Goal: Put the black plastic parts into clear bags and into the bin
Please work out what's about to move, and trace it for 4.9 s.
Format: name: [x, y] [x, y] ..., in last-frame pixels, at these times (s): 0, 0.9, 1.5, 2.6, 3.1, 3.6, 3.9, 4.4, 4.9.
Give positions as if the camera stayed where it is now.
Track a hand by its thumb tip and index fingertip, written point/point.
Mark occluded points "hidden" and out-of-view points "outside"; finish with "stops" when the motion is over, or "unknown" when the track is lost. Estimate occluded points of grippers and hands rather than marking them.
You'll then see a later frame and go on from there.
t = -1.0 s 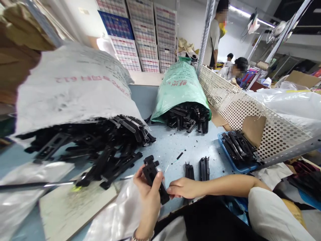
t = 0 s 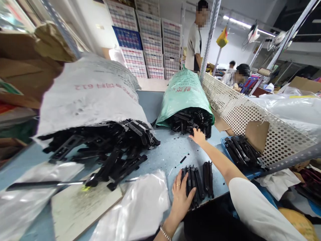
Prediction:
black plastic part: [193, 129] [177, 165] [171, 181] hidden [184, 184] hidden hidden hidden hidden
black plastic part: hidden hidden hidden hidden [193, 132] [179, 168] [176, 173] [168, 183] [186, 177]
left hand: [191, 187]/[188, 174] [183, 165]/[179, 157] [173, 174]/[177, 168] unknown
right hand: [190, 136]/[194, 130] [189, 180]/[184, 173] [184, 163]/[178, 153] [183, 146]/[182, 143] [191, 135]/[191, 130] [188, 165]/[185, 158] [180, 156]/[183, 164] [185, 189]/[184, 186] [187, 155]/[185, 149]

